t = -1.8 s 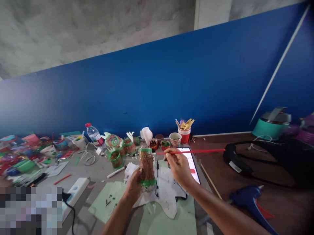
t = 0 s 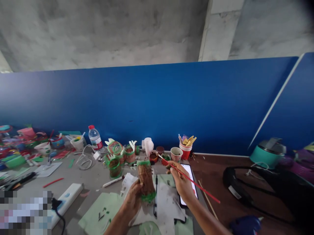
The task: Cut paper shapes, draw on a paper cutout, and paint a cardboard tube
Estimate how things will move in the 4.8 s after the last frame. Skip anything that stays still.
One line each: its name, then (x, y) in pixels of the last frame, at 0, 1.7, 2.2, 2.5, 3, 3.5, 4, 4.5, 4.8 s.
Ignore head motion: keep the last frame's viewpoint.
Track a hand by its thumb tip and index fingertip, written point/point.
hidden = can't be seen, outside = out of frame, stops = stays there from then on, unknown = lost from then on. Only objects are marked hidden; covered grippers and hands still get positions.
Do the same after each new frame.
brown cardboard tube with green trim: (146, 181) (147, 183) (148, 181) (150, 180) (151, 179) (152, 178) stops
long red paintbrush: (186, 178) (166, 197) (168, 198) (168, 200) stops
left hand: (145, 184)/(147, 178) (142, 184)/(148, 174) (143, 182)/(149, 174) (145, 181)/(150, 176) (146, 181)/(151, 180) (149, 188)/(154, 179) (153, 192)/(156, 177) stops
right hand: (171, 168)/(168, 164) (156, 192)/(153, 175) (156, 191)/(154, 175) (157, 190)/(157, 174) (157, 188)/(158, 174) stops

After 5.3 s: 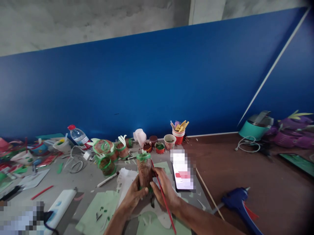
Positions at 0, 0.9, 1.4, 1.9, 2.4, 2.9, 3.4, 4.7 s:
left hand: (148, 188)/(150, 171) (146, 185)/(148, 169) (145, 184)/(148, 170) (145, 184)/(148, 169) stops
right hand: (153, 182)/(150, 170) (156, 181)/(153, 170) (154, 192)/(149, 183) (155, 189)/(151, 180) (155, 188)/(151, 178) (154, 189)/(148, 180) (154, 190)/(146, 181) (156, 187)/(151, 177)

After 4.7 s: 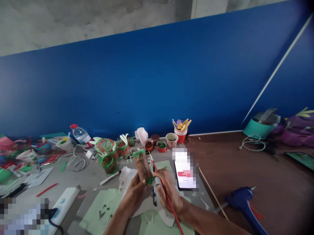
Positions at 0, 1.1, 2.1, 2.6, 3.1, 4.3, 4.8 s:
long red paintbrush: (165, 193) (168, 192) (181, 182) (184, 176) (188, 168) (181, 164) (181, 163)
right hand: (158, 186)/(153, 176) (158, 180)/(154, 173) (160, 171)/(157, 172) (164, 166)/(161, 173) (168, 159)/(165, 171) (164, 158)/(165, 172) (164, 157)/(165, 170)

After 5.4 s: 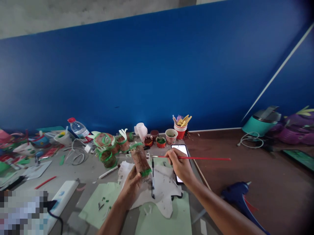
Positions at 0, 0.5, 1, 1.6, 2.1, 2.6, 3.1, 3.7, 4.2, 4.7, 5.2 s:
long red paintbrush: (191, 158) (190, 159) (184, 149) (193, 154) (200, 144) (194, 147) (187, 144) (188, 125) (182, 125) (179, 126) (180, 129)
right hand: (169, 150)/(168, 160) (168, 152)/(166, 150) (170, 149)/(168, 148) (179, 143)/(176, 137) (179, 142)/(176, 141) (176, 142)/(172, 140) (171, 138)/(168, 132) (173, 128)/(171, 127) (170, 130)/(168, 131) stops

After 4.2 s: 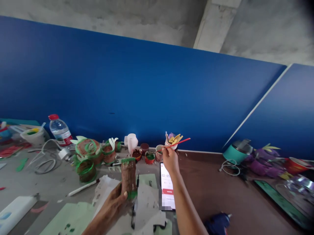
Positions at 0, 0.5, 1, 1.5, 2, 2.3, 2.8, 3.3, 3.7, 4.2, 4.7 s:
long red paintbrush: (175, 144) (172, 145) (173, 148) (151, 147) (144, 148) (146, 145) (146, 144) (146, 144) (145, 144) (165, 145) (173, 154)
right hand: (163, 148)/(160, 148) (162, 149)/(159, 148) (162, 148)/(159, 146) (146, 148)/(142, 147) (143, 150)/(140, 150) (144, 146)/(141, 147) (144, 145)/(141, 145) (140, 148)/(141, 145) (140, 147)/(140, 146) (159, 143)/(156, 144) (166, 152)/(164, 153)

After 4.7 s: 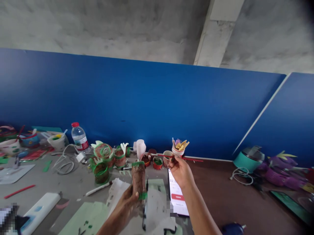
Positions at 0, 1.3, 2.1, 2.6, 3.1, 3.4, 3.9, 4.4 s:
long red paintbrush: (181, 158) (183, 168) (181, 177) (180, 180) (176, 181) (179, 181) (177, 179) (180, 179)
left hand: (138, 192)/(144, 183) (138, 195)/(141, 179) (142, 203)/(142, 179) (145, 204)/(143, 181) stops
right hand: (174, 156)/(172, 157) (166, 168)/(164, 167) (162, 175)/(159, 178) (160, 178)/(157, 180) (159, 180)/(155, 182) (160, 179)/(156, 181) stops

